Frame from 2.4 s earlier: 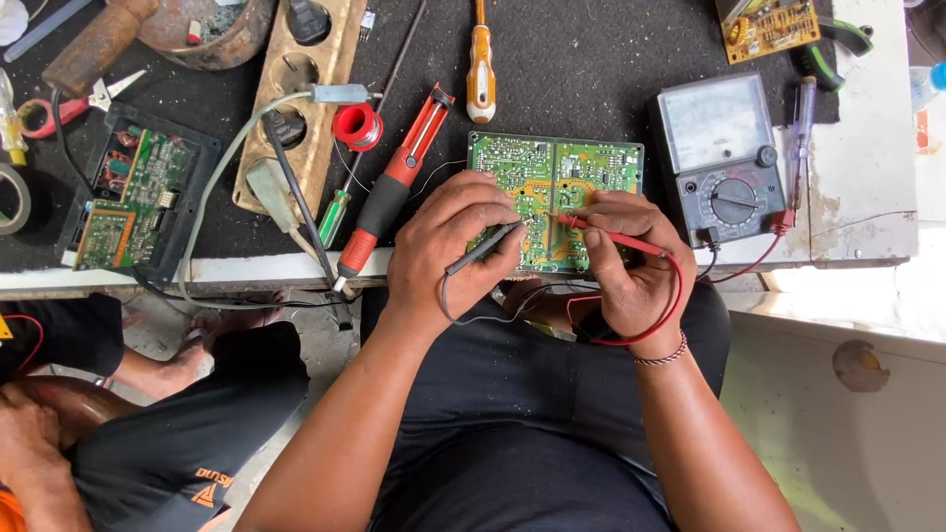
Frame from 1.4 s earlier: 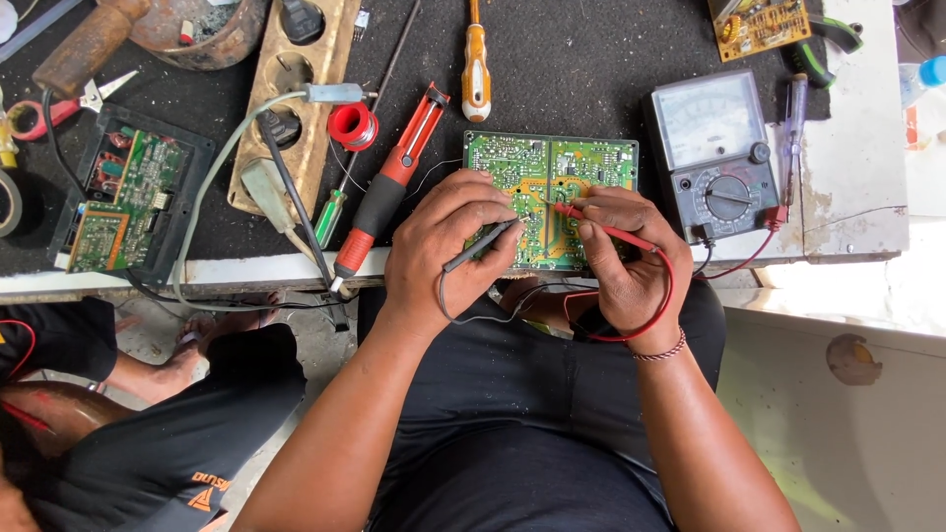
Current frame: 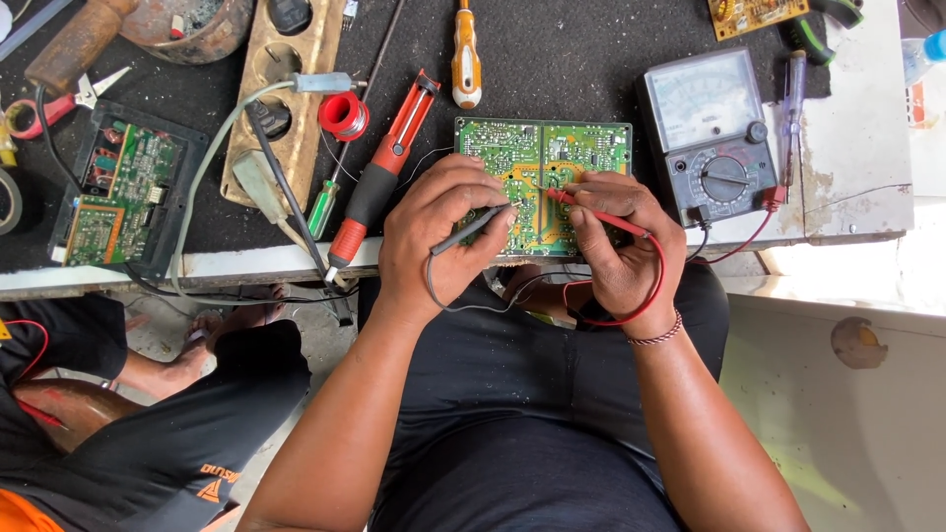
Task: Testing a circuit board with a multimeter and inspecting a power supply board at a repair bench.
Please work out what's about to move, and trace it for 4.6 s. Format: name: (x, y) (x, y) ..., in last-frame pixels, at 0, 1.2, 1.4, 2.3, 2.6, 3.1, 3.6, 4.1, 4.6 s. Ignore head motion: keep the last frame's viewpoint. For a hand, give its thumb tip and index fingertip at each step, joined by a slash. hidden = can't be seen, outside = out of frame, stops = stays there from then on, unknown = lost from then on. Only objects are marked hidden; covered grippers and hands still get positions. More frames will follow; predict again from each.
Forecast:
red multimeter probe: (599, 213) (599, 214) (598, 214) (616, 203) (616, 203) (604, 206) (597, 200) stops
left hand: (514, 208)/(506, 203) (524, 206)/(521, 192) stops
right hand: (571, 206)/(577, 198) (570, 207)/(577, 196) (570, 206)/(577, 196) (599, 196)/(603, 189) (595, 195)/(601, 189) (579, 197)/(585, 191) (576, 194)/(580, 184) (571, 192)/(571, 177) (569, 191)/(572, 178)

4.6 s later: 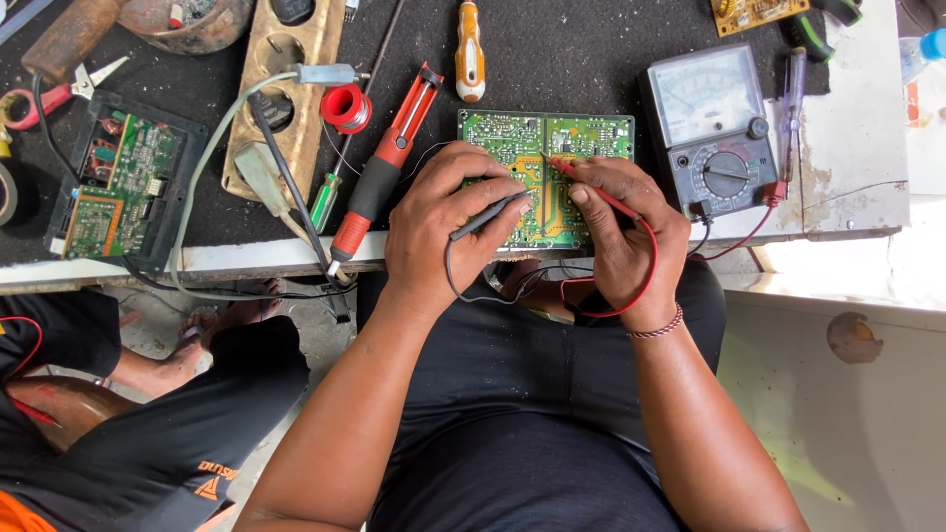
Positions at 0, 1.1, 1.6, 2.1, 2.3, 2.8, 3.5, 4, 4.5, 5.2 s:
black multimeter probe: (485, 214) (484, 215) (484, 216) (483, 216) (482, 217) (476, 222) (455, 257) (490, 260) (489, 261) (493, 252)
red multimeter probe: (597, 191) (600, 197) (602, 198) (603, 199) (601, 201) (609, 209) (644, 368) (638, 355) (639, 360) (640, 343)
left hand: (529, 198)/(527, 184) (530, 197)/(527, 186) (528, 196)/(525, 185) (527, 199)/(522, 187) (528, 199)/(524, 187) (522, 200)/(512, 182) (492, 218)/(495, 190) (540, 259)/(546, 211) stops
right hand: (572, 184)/(576, 172) (579, 194)/(579, 185) (583, 193)/(583, 187) (579, 198)/(581, 190) (577, 197)/(580, 191) (589, 206)/(586, 190) (630, 388)/(626, 373) (612, 366)/(616, 342) (616, 371)/(620, 347) (616, 350)/(624, 328)

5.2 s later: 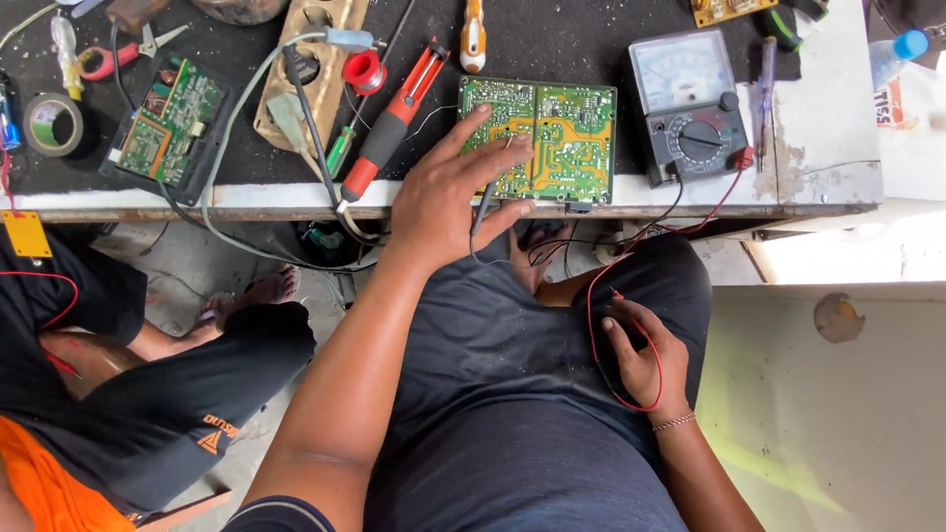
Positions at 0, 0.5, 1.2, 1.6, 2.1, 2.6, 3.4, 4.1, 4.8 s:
green-backed circuit board: (537, 142) (537, 142) (537, 142) (541, 139) (541, 139) (545, 116) (539, 121) (538, 131) (541, 115)
black multimeter probe: (486, 197) (488, 197) (484, 200) (462, 181) (453, 161) (424, 155) (415, 159) (441, 164) (448, 164)
red multimeter probe: (628, 313) (623, 302) (638, 142) (570, 127) (607, 103) (655, 57) (633, 64) (604, 102) (621, 130)
left hand: (529, 204)/(530, 154) (529, 202)/(532, 155) (523, 201)/(524, 143) (514, 185)/(491, 110) (492, 137)/(461, 92) (458, 135)/(447, 89) (467, 145)/(438, 101) (473, 141)/(432, 107) (479, 137)/(432, 89)
right hand: (605, 319)/(614, 299) (597, 306)/(608, 285) (600, 184)/(616, 149) (549, 168)/(547, 135) (544, 167)/(577, 105) (570, 137)/(643, 50) (583, 114)/(629, 66) (565, 143)/(594, 113) (561, 134)/(599, 91)

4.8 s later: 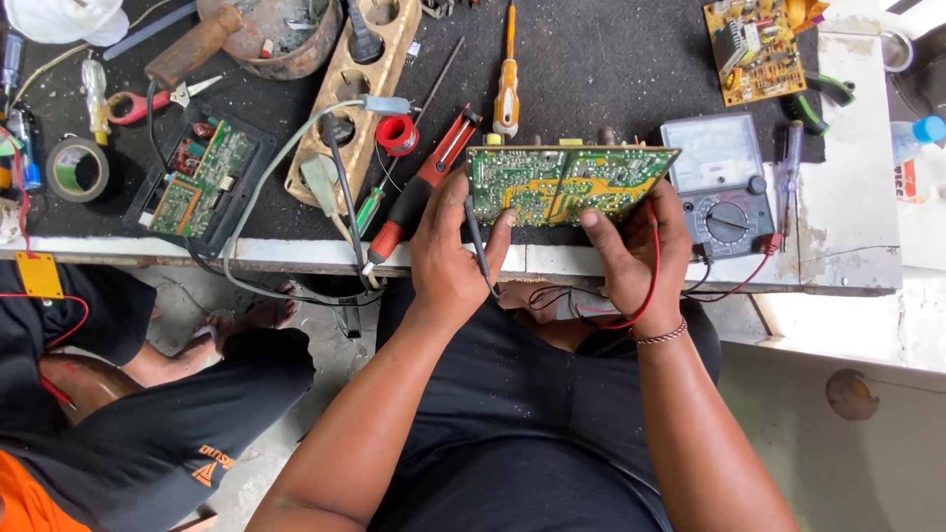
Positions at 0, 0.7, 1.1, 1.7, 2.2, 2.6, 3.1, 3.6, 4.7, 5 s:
green-backed circuit board: (568, 186) (572, 208) (575, 215) (574, 196) (567, 193) (563, 197) stops
black multimeter probe: (476, 236) (473, 245) (468, 255) (470, 253) (467, 245) (462, 246) (465, 248) (461, 239) stops
red multimeter probe: (650, 214) (644, 176) (642, 182) (662, 223) (658, 222) (657, 224) stops
left hand: (508, 211)/(466, 165) (512, 215)/(480, 174) (515, 224)/(485, 187) (514, 226)/(479, 195) (511, 224)/(472, 194) (509, 228)/(471, 193) (510, 229)/(472, 195) (503, 214)/(472, 189) (494, 206)/(471, 199) (500, 202)/(474, 202)
right hand: (590, 212)/(630, 174) (593, 228)/(633, 196) (603, 227)/(634, 196) (602, 222)/(633, 193) (596, 223)/(626, 189) (594, 225)/(625, 191) (593, 225)/(623, 194) (602, 216)/(623, 190) (628, 200)/(617, 190) (625, 200)/(616, 187)

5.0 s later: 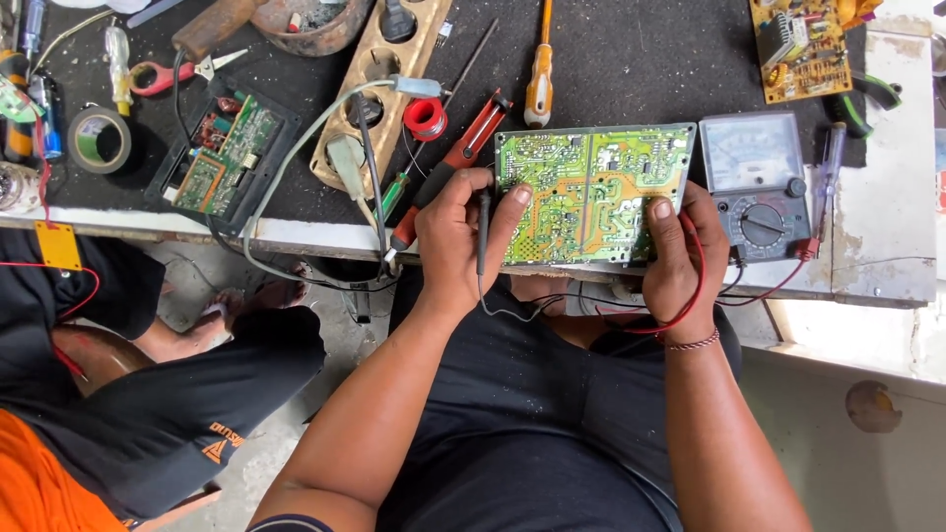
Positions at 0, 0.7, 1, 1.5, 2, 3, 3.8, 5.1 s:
green-backed circuit board: (590, 195) (585, 202) (583, 198) (582, 190) (583, 176) (584, 189) (581, 197) (589, 191)
black multimeter probe: (483, 231) (475, 234) (475, 237) (482, 237) (481, 227) (472, 240) (464, 237) (479, 236)
left hand: (530, 193)/(501, 192) (515, 183)/(500, 198) (515, 183)/(504, 200) (534, 189)/(508, 181) (523, 183)/(511, 168) (509, 210)/(490, 180) (495, 186)/(502, 188) (522, 191)/(507, 174)
right hand: (661, 197)/(651, 183) (657, 201)/(649, 188) (647, 203)/(646, 192) (655, 201)/(651, 198) (658, 195)/(660, 191) (651, 197)/(654, 192) (656, 197)/(650, 206) (652, 191)/(645, 184)

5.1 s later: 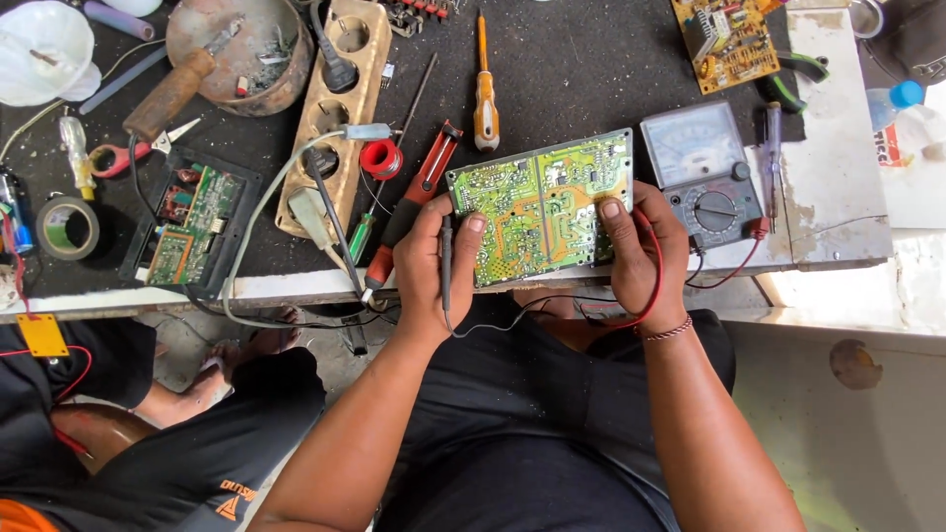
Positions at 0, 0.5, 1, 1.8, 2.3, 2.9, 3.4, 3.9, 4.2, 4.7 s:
green-backed circuit board: (542, 208) (537, 207) (531, 201) (549, 203) (556, 230) (564, 32) (560, 74) stops
black multimeter probe: (446, 266) (446, 266) (445, 268) (450, 260) (458, 278) (451, 276) (456, 278) (459, 277) (461, 276) (469, 278)
red multimeter probe: (641, 220) (636, 217) (774, 172) (765, 160) (599, 138) (632, 17) (739, 16) (749, 15) (845, 26) (637, 174)
yellow power supply board: (727, 41) (727, 41) (727, 41) (727, 41) (727, 41) (727, 41) (700, 11) (707, 10) (767, 5) (554, 185)
left hand: (479, 217)/(464, 203) (471, 218)/(460, 205) (467, 214)/(461, 203) (487, 218)/(476, 199) (498, 240)/(491, 205) (479, 227)/(477, 201) (482, 228)/(484, 208) (484, 226)/(485, 209) (488, 226)/(487, 203) (523, 241)/(482, 189)
right hand: (601, 199)/(595, 193) (604, 198)/(602, 183) (662, 213)/(739, 165) (653, 219)/(715, 162) (565, 224)/(564, 184) (595, 50)/(606, 26) (664, 59)/(698, 44) (728, 22)/(732, 12) outside (580, 217)/(601, 216)

